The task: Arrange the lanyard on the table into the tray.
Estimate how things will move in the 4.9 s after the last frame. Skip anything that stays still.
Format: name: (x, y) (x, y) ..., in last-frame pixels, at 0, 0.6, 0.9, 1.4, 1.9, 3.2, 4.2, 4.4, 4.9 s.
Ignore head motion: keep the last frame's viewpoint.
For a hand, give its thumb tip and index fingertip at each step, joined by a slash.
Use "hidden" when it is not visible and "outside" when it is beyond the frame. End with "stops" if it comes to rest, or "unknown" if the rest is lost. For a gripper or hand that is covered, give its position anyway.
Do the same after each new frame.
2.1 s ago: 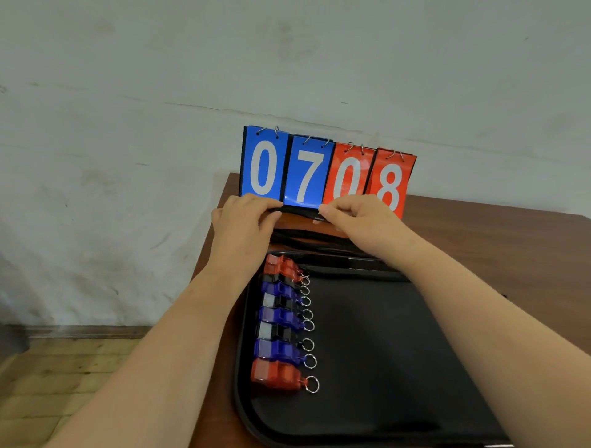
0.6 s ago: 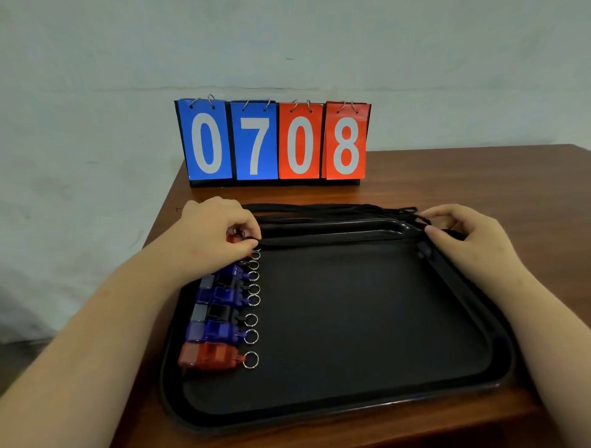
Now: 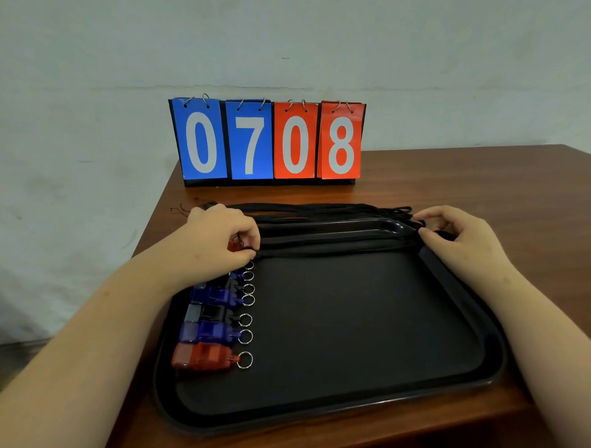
black lanyard: hidden hidden hidden hidden hidden (251, 194) (312, 189) (326, 195) (340, 226)
left hand: (256, 246)/(257, 247) (257, 244)/(258, 245) (257, 245)/(259, 247) (255, 227)/(257, 234) (210, 205)/(214, 206) (210, 195)/(212, 174) (226, 199)/(226, 186) (236, 205)/(233, 200) (254, 228)/(259, 223)
right hand: (424, 232)/(415, 221) (418, 230)/(417, 219) (418, 229)/(416, 219) (420, 227)/(416, 222) (348, 210)/(347, 209) (236, 191)/(235, 192) (359, 167)/(365, 170) (384, 177)/(385, 180) (416, 228)/(416, 228)

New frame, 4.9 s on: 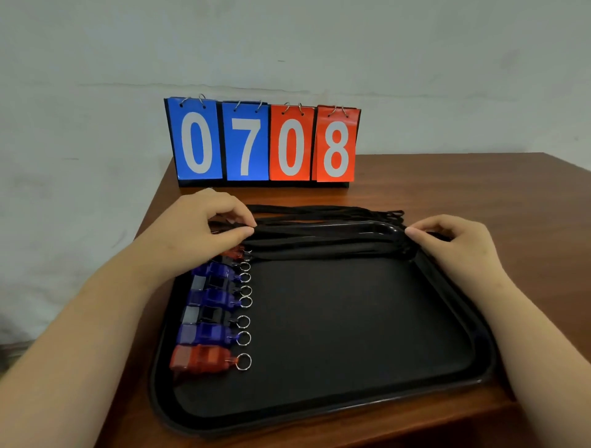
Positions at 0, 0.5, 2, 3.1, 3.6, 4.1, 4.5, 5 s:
black lanyard: (334, 228) (336, 256) stops
black lanyard: hidden hidden hidden hidden (240, 210) (248, 188) (286, 184) (324, 197)
left hand: (252, 230)/(257, 225) (254, 256)/(255, 256) (263, 246)/(260, 248) (196, 218)/(201, 209) (194, 206)/(198, 194) (205, 185)/(214, 177) (213, 186)/(218, 181) (243, 210)/(244, 205)
right hand: (409, 231)/(409, 231) (416, 238)/(414, 227) (406, 240)/(408, 232) (249, 210)/(252, 210) (221, 211)/(223, 212) (222, 179)/(223, 182) (284, 175)/(288, 178) (381, 182)/(383, 184)

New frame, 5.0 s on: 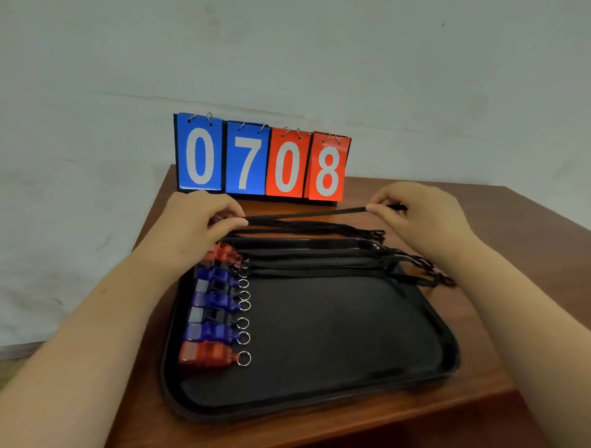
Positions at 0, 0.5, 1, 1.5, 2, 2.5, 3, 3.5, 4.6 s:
black lanyard: (314, 213) (327, 256) (329, 273) (329, 278) (329, 280) (323, 280) stops
black lanyard: hidden hidden hidden hidden hidden hidden hidden (218, 221) (223, 199)
left hand: (247, 222)/(247, 217) (264, 263)/(263, 258) (268, 276)/(264, 274) (266, 275)/(258, 274) (268, 276)/(258, 275) (271, 257)/(264, 261) (210, 215)/(216, 215) (188, 222)/(196, 214) (217, 206)/(211, 182)
right hand: (369, 205)/(370, 206) (397, 260)/(397, 267) (408, 265)/(408, 248) (403, 264)/(408, 246) (404, 263)/(405, 250) (408, 259)/(407, 255) (337, 243)/(335, 246) (233, 222)/(242, 222) (234, 192)/(234, 194)

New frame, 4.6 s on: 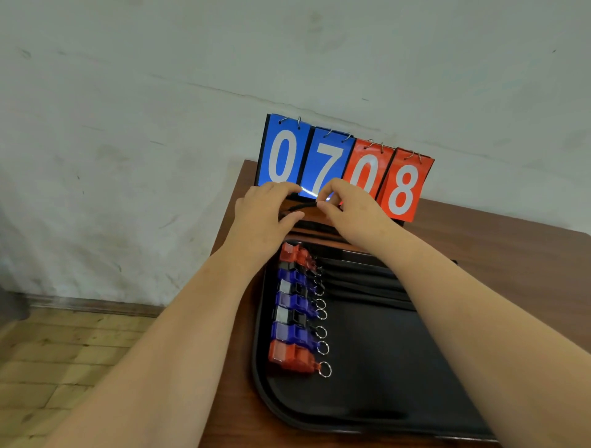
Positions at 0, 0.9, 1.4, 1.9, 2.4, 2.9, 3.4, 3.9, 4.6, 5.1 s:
black lanyard: (310, 204) (386, 226) (406, 280) (400, 300) (396, 312) (394, 313) (392, 313) (386, 311) stops
left hand: (302, 210)/(299, 186) (337, 225)/(342, 218) (356, 272)/(358, 272) (348, 293)/(344, 293) (340, 303)/(333, 304) (335, 302)/(327, 303) (336, 303)/(328, 301) (345, 299)/(332, 297) (345, 249)/(334, 253) (263, 223)/(280, 216)
right hand: (320, 199)/(319, 201) (436, 223)/(437, 226) (488, 296)/(493, 301) (489, 307)/(492, 307) (492, 309)/(503, 307) (489, 311)/(494, 311) (486, 312)/(493, 313) (489, 308)/(497, 312) (486, 307)/(494, 309) (396, 255)/(396, 245)

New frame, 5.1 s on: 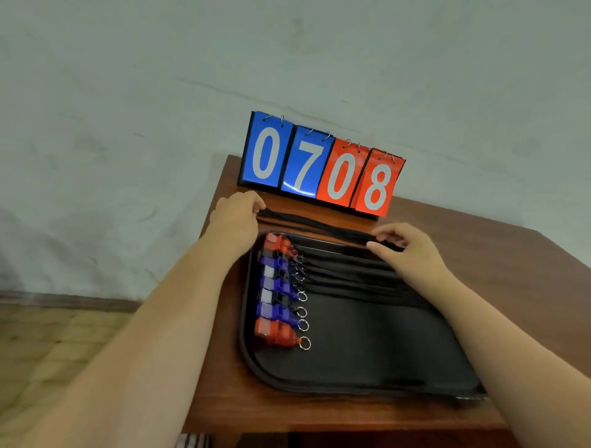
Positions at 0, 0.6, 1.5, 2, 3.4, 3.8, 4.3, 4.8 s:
black lanyard: hidden (282, 221) (365, 217) (454, 206) (396, 295) (371, 299) (362, 296) (357, 301)
left hand: (248, 214)/(264, 208) (250, 215)/(260, 210) (312, 211)/(316, 212) (370, 209)/(380, 195) (362, 299)/(380, 300) (315, 276)/(317, 276) (316, 283)/(321, 288) (313, 288)/(317, 293)
right hand: (369, 244)/(370, 235) (288, 229)/(287, 227) (376, 213)/(373, 215) (474, 201)/(468, 208) (497, 324)/(506, 361) (484, 334)/(476, 336) (475, 312)/(471, 313) (465, 312)/(463, 315)

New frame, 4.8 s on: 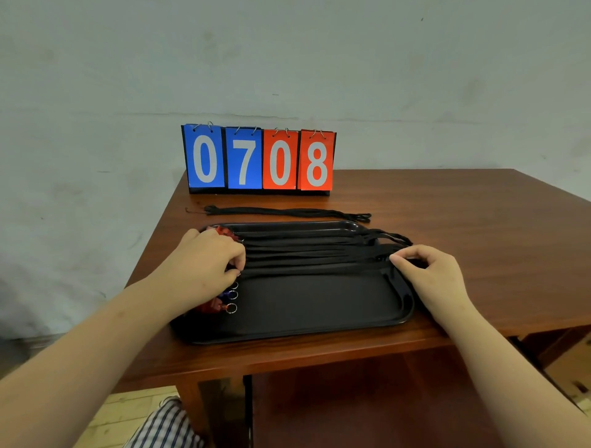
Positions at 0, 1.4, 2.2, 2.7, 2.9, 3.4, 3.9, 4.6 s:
black lanyard: hidden hidden hidden (235, 210) (240, 205) (223, 182) (208, 206) (244, 179)
left hand: (242, 263)/(244, 266) (249, 248)/(252, 252) (172, 224)/(187, 213) (171, 221)/(183, 209) (170, 218)/(180, 206) (175, 211)/(178, 195) (181, 202)/(194, 201) (171, 204)/(173, 202)
right hand: (393, 255)/(391, 258) (392, 252)/(393, 257) (264, 207)/(265, 202) (238, 209)/(238, 209) (237, 201)/(237, 202) (223, 179)/(223, 183) (198, 184)/(196, 191) (246, 167)/(245, 171)

